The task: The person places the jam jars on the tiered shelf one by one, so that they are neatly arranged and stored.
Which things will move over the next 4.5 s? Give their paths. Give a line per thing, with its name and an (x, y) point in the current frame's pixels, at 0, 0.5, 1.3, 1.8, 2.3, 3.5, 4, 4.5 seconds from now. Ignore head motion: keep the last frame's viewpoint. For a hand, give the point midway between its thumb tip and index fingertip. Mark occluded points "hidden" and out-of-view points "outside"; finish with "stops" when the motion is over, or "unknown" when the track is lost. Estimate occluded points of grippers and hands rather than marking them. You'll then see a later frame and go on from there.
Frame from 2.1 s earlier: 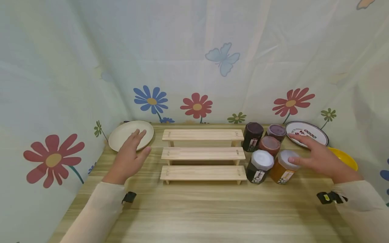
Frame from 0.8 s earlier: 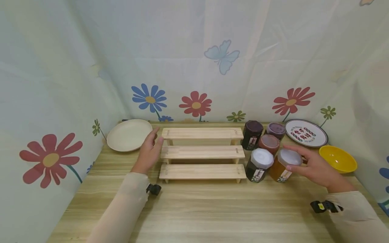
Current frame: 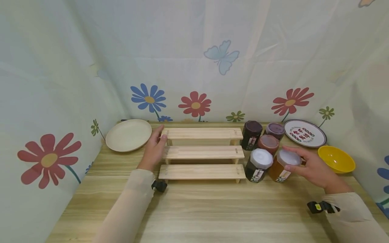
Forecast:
orange jam jar with white lid: (283, 166) (283, 166) (283, 166) (288, 161) (292, 153) (250, 130) (238, 126) (234, 125)
right hand: (277, 155) (278, 155) (278, 156) (283, 151) (289, 141) (244, 118) (231, 114) (229, 115)

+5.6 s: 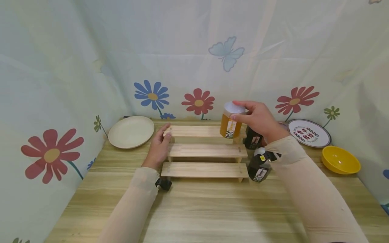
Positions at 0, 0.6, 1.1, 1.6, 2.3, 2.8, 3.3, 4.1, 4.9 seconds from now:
orange jam jar with white lid: (232, 120) (225, 119) (221, 118) (215, 118) (208, 117) (202, 117) (199, 117) (194, 117) (190, 118)
right hand: (227, 109) (221, 108) (217, 108) (211, 107) (203, 106) (197, 107) (192, 107) (188, 107) (184, 107)

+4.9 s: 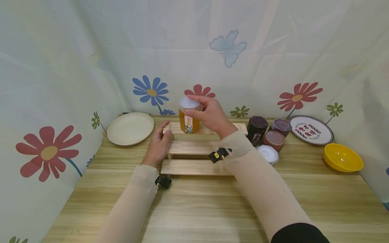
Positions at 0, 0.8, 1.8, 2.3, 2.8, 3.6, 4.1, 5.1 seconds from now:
orange jam jar with white lid: (190, 115) (183, 115) stops
right hand: (184, 104) (176, 104) (188, 102) (225, 120) (248, 138) (253, 147) (257, 152) (256, 156)

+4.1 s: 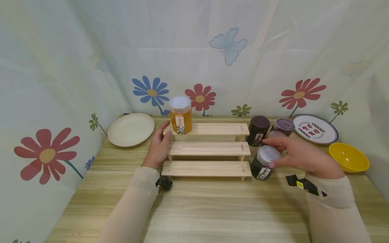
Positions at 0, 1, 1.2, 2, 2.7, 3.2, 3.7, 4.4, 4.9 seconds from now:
dark jam jar with white lid: (265, 163) (264, 163) (266, 163) (265, 136) (255, 131) (254, 129) (253, 130) (252, 125) (250, 123)
right hand: (259, 152) (258, 156) (259, 154) (263, 129) (253, 126) (254, 125) (252, 124) (250, 117) (247, 111)

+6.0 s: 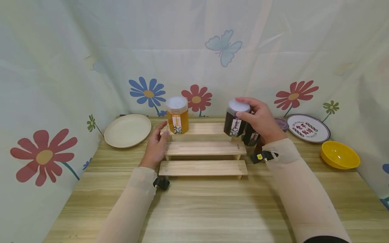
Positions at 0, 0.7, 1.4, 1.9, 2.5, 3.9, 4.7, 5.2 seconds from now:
red jam jar: (261, 151) (261, 151) (261, 151) (261, 151) (261, 151) (261, 151) (267, 143) (267, 143)
right hand: (231, 106) (226, 104) (225, 103) (225, 103) (243, 103) (268, 136) (263, 140) (261, 140)

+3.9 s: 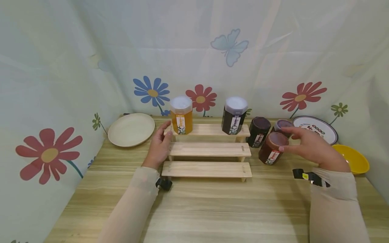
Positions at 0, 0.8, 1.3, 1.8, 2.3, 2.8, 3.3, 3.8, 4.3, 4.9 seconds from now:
red jam jar: (272, 148) (273, 149) (272, 149) (269, 146) (258, 146) (254, 144) (251, 142) (246, 143) (241, 144) (233, 144)
right hand: (273, 139) (268, 142) (266, 142) (266, 138) (254, 138) (250, 136) (246, 134) (240, 133) (235, 133) (229, 133)

